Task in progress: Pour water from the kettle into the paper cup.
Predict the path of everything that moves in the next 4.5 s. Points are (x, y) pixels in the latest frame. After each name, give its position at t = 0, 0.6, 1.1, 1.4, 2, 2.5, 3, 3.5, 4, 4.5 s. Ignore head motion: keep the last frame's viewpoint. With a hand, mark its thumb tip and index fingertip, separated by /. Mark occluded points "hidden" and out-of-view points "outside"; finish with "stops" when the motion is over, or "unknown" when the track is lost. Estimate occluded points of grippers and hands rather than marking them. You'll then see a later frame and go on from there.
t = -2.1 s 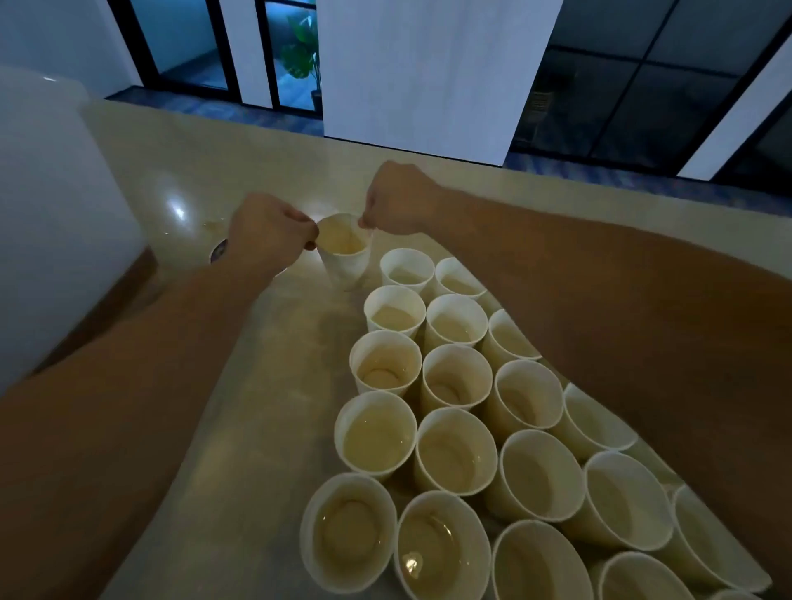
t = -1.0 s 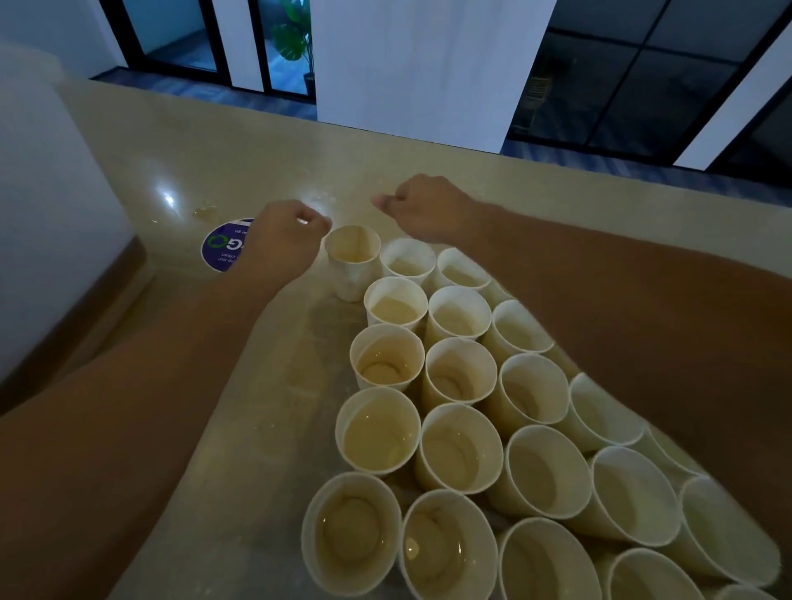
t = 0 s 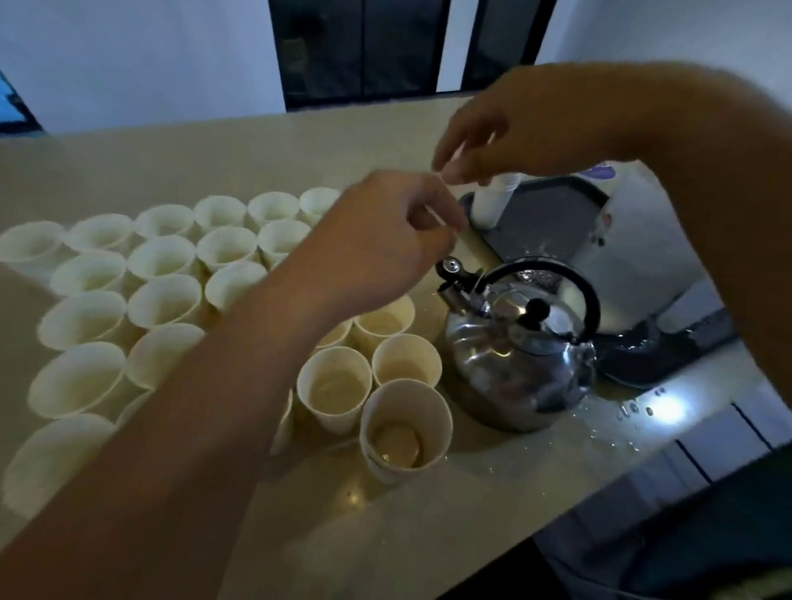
steel kettle lid with black knob: (532, 318) (532, 318) (532, 318) (540, 324) (528, 327) (532, 325) (564, 311) (542, 233) (536, 261) (507, 220)
translucent plastic pitcher: (643, 254) (643, 254) (675, 242) (683, 243) (693, 246) stops
left hand: (458, 227)/(475, 220) (551, 273)/(560, 261) (543, 283)/(540, 277) (570, 335)/(565, 289) (545, 321)/(536, 304) (545, 321)/(535, 307) (587, 296)/(564, 282) (549, 212)/(533, 228) (548, 237)/(533, 252) (508, 192)/(495, 218)
right hand: (444, 174)/(435, 175) (750, 226)/outside (753, 245)/(705, 269) (764, 251)/(694, 284) (570, 315)/(572, 283) (592, 316)/(571, 290) (600, 313)/(574, 296) (653, 320)/(688, 319) (711, 252)/(737, 259) (761, 230)/(780, 256)

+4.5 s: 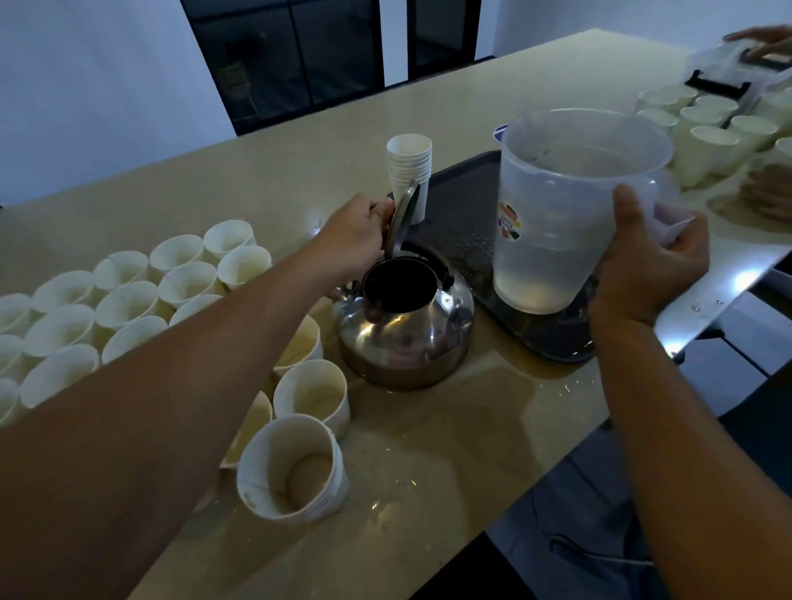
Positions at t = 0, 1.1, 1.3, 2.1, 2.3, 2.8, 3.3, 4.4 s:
steel kettle lid with black knob: (402, 219) (375, 211) stops
translucent plastic pitcher: (573, 208) (519, 227) (526, 224) (539, 214) (538, 210) (536, 204) (528, 201) (518, 197)
left hand: (386, 193)/(385, 221) (361, 209)/(372, 229) (362, 208)/(373, 230) (360, 207)/(372, 228) (359, 208)/(372, 229) (357, 206)/(373, 229) (360, 205)/(369, 227) (360, 218)/(366, 236)
right hand: (629, 183)/(656, 206) (552, 134)/(571, 136) (547, 140)/(560, 138) (532, 143)/(543, 125) (522, 140)/(537, 127) (509, 142)/(545, 124) (491, 137)/(506, 113) (472, 140)/(493, 119)

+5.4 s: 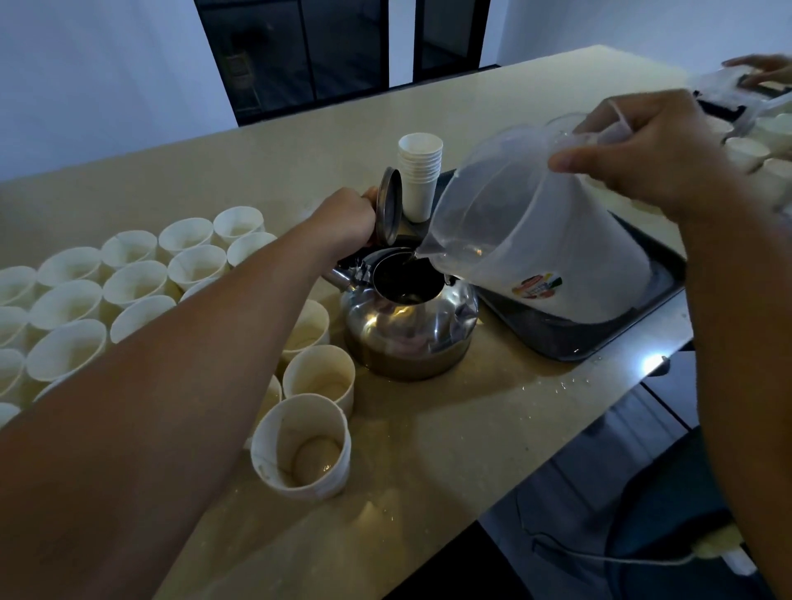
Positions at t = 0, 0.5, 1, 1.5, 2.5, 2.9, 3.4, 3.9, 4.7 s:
steel kettle lid with black knob: (389, 205) (423, 231) (420, 261) (404, 276) (411, 280) (410, 281) (393, 282) stops
translucent plastic pitcher: (540, 225) (567, 211) (540, 212) stops
short stack of white paper cups: (302, 447) (302, 447) (302, 447) (302, 447) (302, 447) (302, 447) (302, 447) (302, 447) (304, 473)
left hand: (373, 207)/(377, 228) (424, 213)/(405, 213) (428, 259)/(410, 241) (413, 280)/(405, 259) (401, 272)/(404, 252) (403, 274)/(408, 251) (327, 292)/(339, 269) (323, 516)/(275, 386) (350, 492)/(303, 420)
right hand: (549, 160)/(566, 153) (647, 147)/(654, 177) (641, 198)/(709, 195) (428, 268)/(419, 251) (421, 266)/(419, 258) (418, 272)/(421, 257) (327, 349)/(358, 360) (310, 418)/(317, 399) (298, 410)/(299, 402)

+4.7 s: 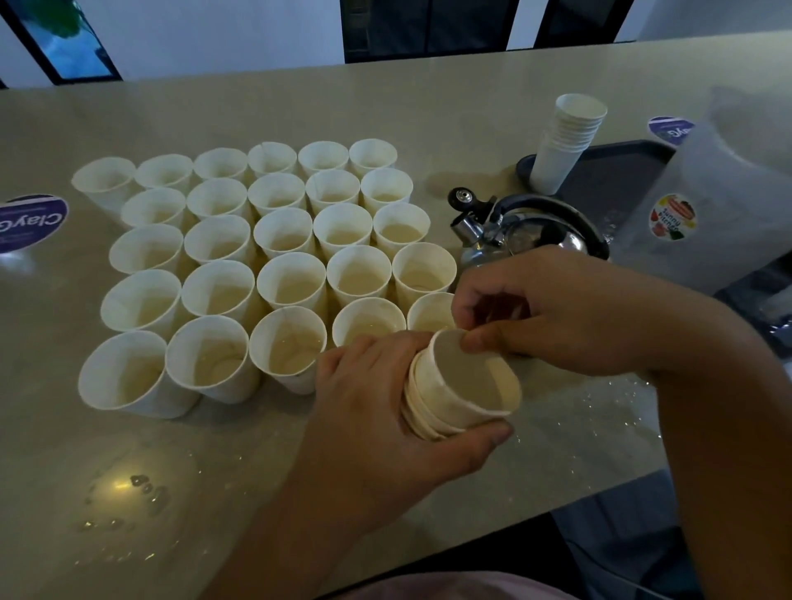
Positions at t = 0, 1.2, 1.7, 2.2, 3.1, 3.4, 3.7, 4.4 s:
steel kettle with black handle: (532, 234) (532, 234) (550, 276) (552, 274) (790, 255) outside outside outside
white paper cup: (470, 377) (510, 358) stops
left hand: (513, 436)/(461, 355) (508, 326)/(477, 255) (491, 207)/(482, 195) (499, 195)/(494, 197) (667, 43)/(652, 53) (700, 166)/(677, 174) (664, 263)/(644, 268) (630, 307)/(617, 309)
right hand: (459, 343)/(456, 337) (585, 209)/(584, 222) (566, 180)/(565, 197) (571, 197)/(575, 191) outside outside outside outside/(763, 242)

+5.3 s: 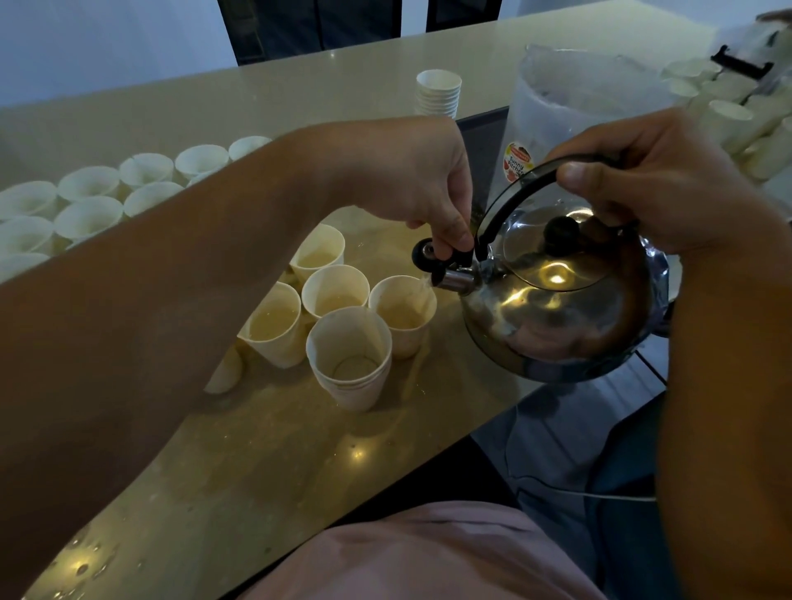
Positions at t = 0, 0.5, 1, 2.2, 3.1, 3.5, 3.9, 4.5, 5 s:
steel kettle with black handle: (561, 285) (528, 211) (429, 162) (410, 215) stops
white paper cup: (403, 313) (403, 313) (403, 313) (403, 313) (339, 158) (0, 134) outside outside outside
right hand: (575, 154)/(541, 157) outside/(579, 24) (440, 12)/(436, 13) (407, 246)/(436, 261) (355, 118)/(389, 144) (10, 85)/(52, 108) outside outside outside

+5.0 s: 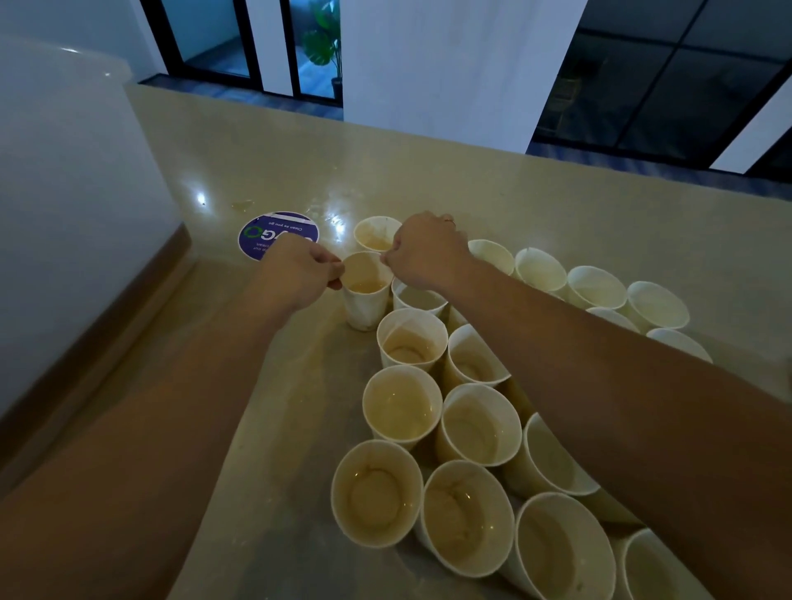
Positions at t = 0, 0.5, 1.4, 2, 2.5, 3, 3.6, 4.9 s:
white paper cup: (366, 288) (386, 296) stops
left hand: (339, 263)/(344, 269) (420, 246)/(424, 238) outside outside outside outside outside outside
right hand: (388, 247)/(398, 249) (421, 220)/(431, 247) outside outside outside outside outside outside

